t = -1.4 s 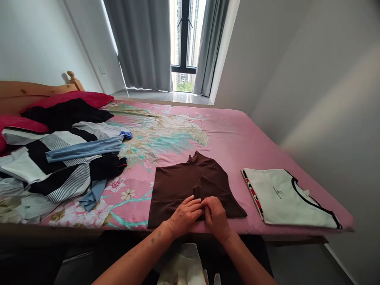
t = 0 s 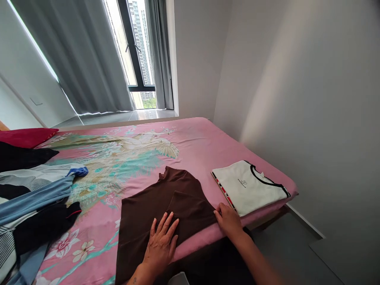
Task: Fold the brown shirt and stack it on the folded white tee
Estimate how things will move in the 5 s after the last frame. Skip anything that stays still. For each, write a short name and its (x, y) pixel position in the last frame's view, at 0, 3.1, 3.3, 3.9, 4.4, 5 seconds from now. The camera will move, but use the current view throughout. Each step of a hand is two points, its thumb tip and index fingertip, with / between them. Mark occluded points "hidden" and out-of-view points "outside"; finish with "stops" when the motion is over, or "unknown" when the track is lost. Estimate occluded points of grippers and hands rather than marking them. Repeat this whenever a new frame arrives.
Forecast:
brown shirt: (166, 210) (161, 218) (161, 218) (161, 218) (161, 218) (157, 219)
left hand: (173, 235)/(180, 220) (182, 245)/(177, 219) (183, 243)/(179, 218) (150, 214)/(149, 201) (128, 203)/(123, 202) (127, 205)/(126, 201)
right hand: (217, 209)/(218, 212) (190, 229)/(190, 214) (189, 230)/(190, 213) (174, 200)/(173, 192) (180, 189)/(180, 182) (169, 179)/(169, 174)

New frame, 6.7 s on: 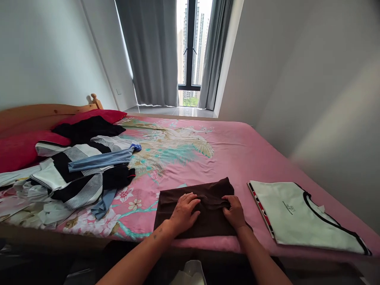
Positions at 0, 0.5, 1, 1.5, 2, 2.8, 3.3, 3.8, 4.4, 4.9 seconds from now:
brown shirt: (203, 210) (196, 207) (200, 207) (199, 206) (201, 206) (202, 212) (202, 212) (199, 212) (184, 213) (195, 212)
left hand: (197, 213)/(202, 201) (215, 196)/(218, 195) (214, 189)/(215, 189) (217, 218)/(222, 206) (206, 195)/(212, 191) (209, 202)/(208, 191) (156, 203)/(153, 208) (162, 197)/(161, 210) (149, 198)/(147, 204) (169, 190)/(166, 189)
right hand: (227, 207)/(223, 199) (227, 200)/(227, 200) (211, 201)/(206, 190) (226, 195)/(220, 186) (220, 186)/(215, 181) (210, 199)/(214, 188) (210, 200)/(215, 189) (213, 200)/(217, 190) (211, 204)/(210, 192) (241, 206)/(241, 199)

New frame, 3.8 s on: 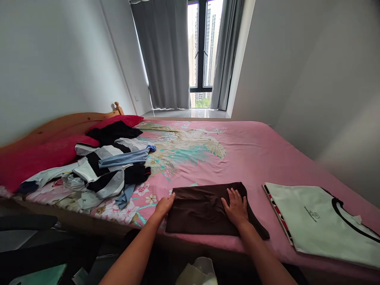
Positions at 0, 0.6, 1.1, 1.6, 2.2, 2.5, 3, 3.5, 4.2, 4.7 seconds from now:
brown shirt: (209, 209) (194, 208) (205, 207) (219, 209) (218, 210) (218, 210) (215, 210) (215, 209) (218, 207) (218, 207)
left hand: (174, 193)/(173, 204) (163, 193)/(161, 198) (180, 186)/(178, 185) (226, 200)/(224, 198) (208, 204)/(209, 193) (203, 201)/(200, 189) (195, 186)/(198, 183) (196, 188)/(198, 187) (216, 202)/(217, 190) (232, 231)/(229, 204)
right hand: (224, 198)/(228, 189) (221, 201)/(220, 190) (253, 207)/(254, 200) stops

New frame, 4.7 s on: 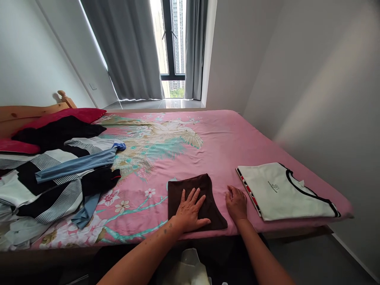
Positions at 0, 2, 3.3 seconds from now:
brown shirt: (196, 202) (184, 200) (182, 200)
left hand: (211, 222)/(207, 195) (170, 212)/(172, 206) (171, 234)/(165, 215)
right hand: (228, 193)/(228, 186) (228, 194)/(228, 188) (215, 206)/(215, 208)

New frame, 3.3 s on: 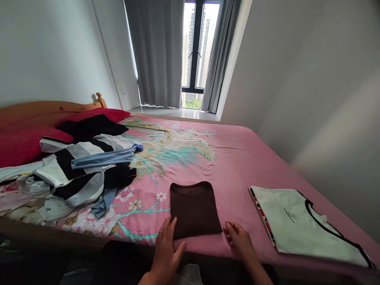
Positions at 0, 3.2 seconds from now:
left hand: (180, 242)/(176, 221) (194, 218)/(191, 205)

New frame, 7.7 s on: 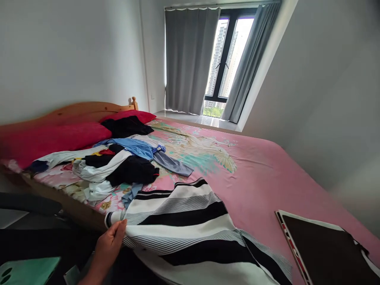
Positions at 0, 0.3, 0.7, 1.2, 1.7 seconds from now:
black and white striped shirt: (190, 230) (189, 235) (196, 226) (202, 217) (206, 211)
left hand: (128, 222)/(129, 226) (144, 252)/(136, 252) unknown

